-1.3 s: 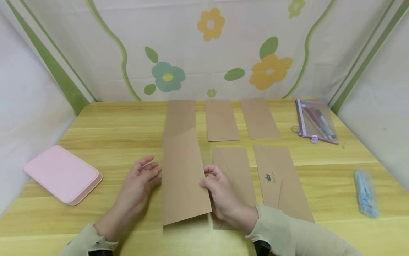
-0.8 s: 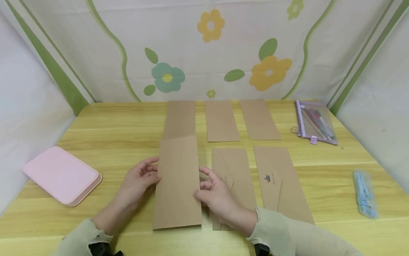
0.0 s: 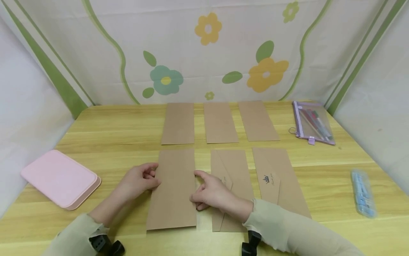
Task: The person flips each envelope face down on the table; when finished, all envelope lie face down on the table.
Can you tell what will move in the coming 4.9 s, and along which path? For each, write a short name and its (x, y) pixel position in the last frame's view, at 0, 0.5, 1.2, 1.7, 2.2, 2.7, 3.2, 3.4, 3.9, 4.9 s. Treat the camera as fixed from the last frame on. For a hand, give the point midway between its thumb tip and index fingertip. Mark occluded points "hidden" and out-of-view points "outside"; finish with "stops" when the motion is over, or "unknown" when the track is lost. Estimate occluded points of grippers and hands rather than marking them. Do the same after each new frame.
brown kraft envelope: (232, 188) (232, 188) (232, 188) (232, 188) (232, 188) (231, 186) (231, 185) (229, 182) (222, 177) (224, 177)
left hand: (158, 175) (158, 173) (181, 171) (205, 177) (213, 179) (212, 177) (214, 171) (214, 166) (215, 158) (224, 159)
right hand: (191, 186) (189, 183) (218, 183) (246, 185) (250, 183) (250, 182) (246, 184) (242, 183) (226, 178) (221, 177)

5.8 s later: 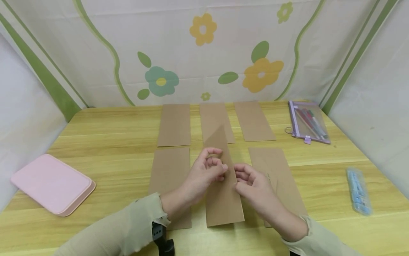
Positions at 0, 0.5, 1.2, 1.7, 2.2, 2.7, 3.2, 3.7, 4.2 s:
left hand: (225, 161) (210, 161) (198, 175) (202, 176) (208, 181) (207, 180) (211, 172) (239, 166) (258, 167)
right hand: (231, 178) (239, 176) (240, 179) (240, 183) (241, 185) (241, 183) (246, 177) (277, 169) (294, 182)

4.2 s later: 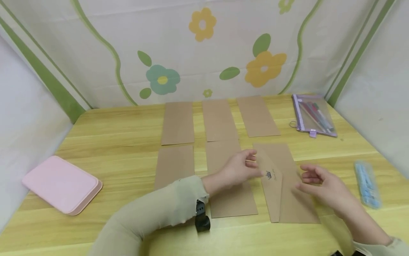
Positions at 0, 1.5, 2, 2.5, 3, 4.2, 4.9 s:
brown kraft envelope: (281, 181) (275, 179) (274, 174) (271, 175) (271, 172) (278, 174) (286, 163)
left hand: (262, 163) (257, 166) (262, 159) (267, 155) (272, 151) (277, 159) (267, 162)
right hand: (300, 177) (294, 175) (289, 169) (277, 167) (277, 169) (289, 169) (308, 164)

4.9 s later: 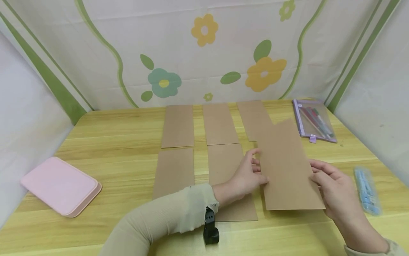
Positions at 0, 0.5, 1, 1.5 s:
brown kraft envelope: (286, 167) (283, 169) (281, 177) (281, 178)
left hand: (267, 166) (261, 164) (262, 171) (264, 178)
right hand: (308, 169) (306, 173) (302, 179) (300, 180)

